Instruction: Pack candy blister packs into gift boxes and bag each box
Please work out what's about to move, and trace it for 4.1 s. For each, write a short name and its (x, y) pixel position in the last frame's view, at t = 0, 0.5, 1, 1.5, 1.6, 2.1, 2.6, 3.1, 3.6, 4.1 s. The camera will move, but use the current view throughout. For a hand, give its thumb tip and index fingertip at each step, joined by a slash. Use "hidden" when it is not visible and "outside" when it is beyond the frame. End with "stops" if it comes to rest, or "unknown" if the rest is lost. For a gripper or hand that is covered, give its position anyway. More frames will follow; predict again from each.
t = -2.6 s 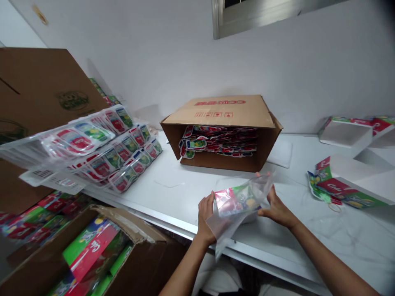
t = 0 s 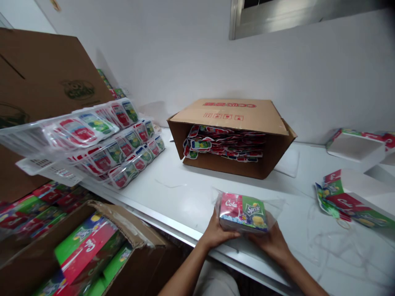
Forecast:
closed red and green candy gift box: (243, 214) (242, 208) (240, 202) (241, 199) (241, 200) (242, 203) stops
clear plastic bag: (245, 214) (242, 207) (239, 201) (241, 209) (241, 209) (242, 219) (243, 219) (242, 219) (241, 216) (240, 212)

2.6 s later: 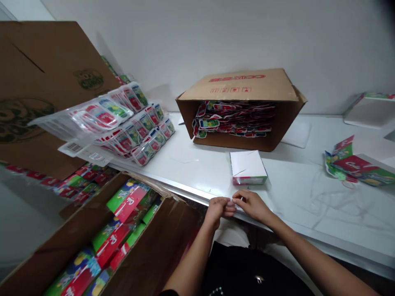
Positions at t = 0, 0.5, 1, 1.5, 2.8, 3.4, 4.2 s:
clear plastic bag: (248, 180) (248, 180) (247, 178) (246, 175) (248, 174) (245, 159) (243, 165)
left hand: (230, 198)/(233, 201) (231, 200)/(233, 203) (228, 196)/(229, 199) (217, 188)/(217, 184) (233, 183)/(240, 174) (220, 151)/(227, 153) (223, 164)/(221, 151)

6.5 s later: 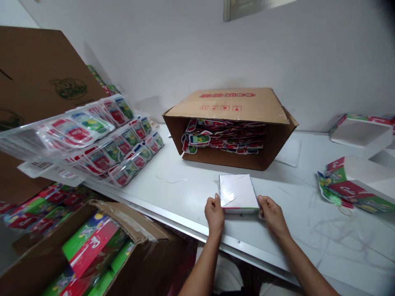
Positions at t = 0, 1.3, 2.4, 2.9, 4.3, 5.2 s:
closed red and green candy gift box: (238, 194) (244, 193) hidden outside hidden hidden
clear plastic bag: (238, 195) (241, 192) hidden outside hidden hidden
open gift box with white interior: (360, 186) (360, 186) hidden hidden outside (188, 198)
right hand: (258, 196)/(259, 205) (258, 193)/(250, 191) (94, 278)/(115, 237) (119, 257)/(127, 236) (384, 188)/(375, 187) (226, 186)/(219, 181)

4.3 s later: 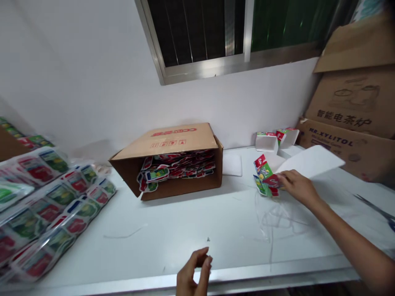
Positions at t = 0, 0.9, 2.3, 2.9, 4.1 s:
open gift box with white interior: (290, 171) (147, 253) (124, 240) stops
stack of candy blister packs: hidden hidden hidden (183, 242) (205, 251)
left hand: (208, 255)/(207, 250) (125, 274)/(129, 251) (198, 233)/(188, 224) (186, 239)/(184, 238) (203, 253)/(202, 250)
right hand: (279, 178)/(278, 179) (186, 218)/(179, 216) (226, 216)/(218, 208) (216, 215)/(221, 212) (205, 218)/(205, 203)

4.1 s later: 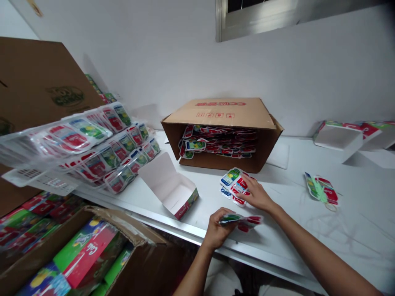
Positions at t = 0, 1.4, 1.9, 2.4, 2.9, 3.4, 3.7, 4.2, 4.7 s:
stack of candy blister packs: (239, 221) (233, 217) (229, 216) (233, 218) (233, 219) (234, 221) (236, 220) (234, 215) (236, 222)
left hand: (238, 223)/(236, 219) (229, 220)/(225, 214) (226, 221)/(230, 215) (230, 222)/(236, 220) (230, 224)/(234, 220) (229, 223)/(234, 222) (232, 224)/(235, 222) (230, 216)/(220, 202) (234, 225)/(232, 224)
right hand: (239, 194)/(240, 180) (239, 230)/(239, 235) (246, 225)/(244, 228) (242, 186)/(235, 183) (249, 191)/(241, 186) (244, 191)/(240, 188) (245, 196)/(238, 193) (249, 220)/(236, 212) (253, 195)/(242, 186)

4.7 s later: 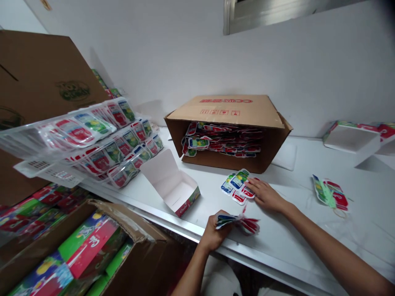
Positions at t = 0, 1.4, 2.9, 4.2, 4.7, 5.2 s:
stack of candy blister packs: (238, 223) (237, 220) (231, 214) (234, 215) (236, 231) (232, 219)
loose bunch of candy blister packs: (238, 186) (230, 190) hidden hidden hidden hidden
bunch of red and green candy blister packs: hidden hidden (246, 142) (240, 159) stops
left hand: (236, 226)/(234, 225) (233, 225)/(229, 220) (226, 215)/(227, 214) (233, 224)/(229, 213) (234, 240)/(230, 225) unknown
right hand: (256, 197)/(246, 186) (241, 196)/(232, 196) (243, 139)/(239, 137) (247, 200)/(235, 202) (229, 205)/(223, 194) (243, 201)/(233, 211)

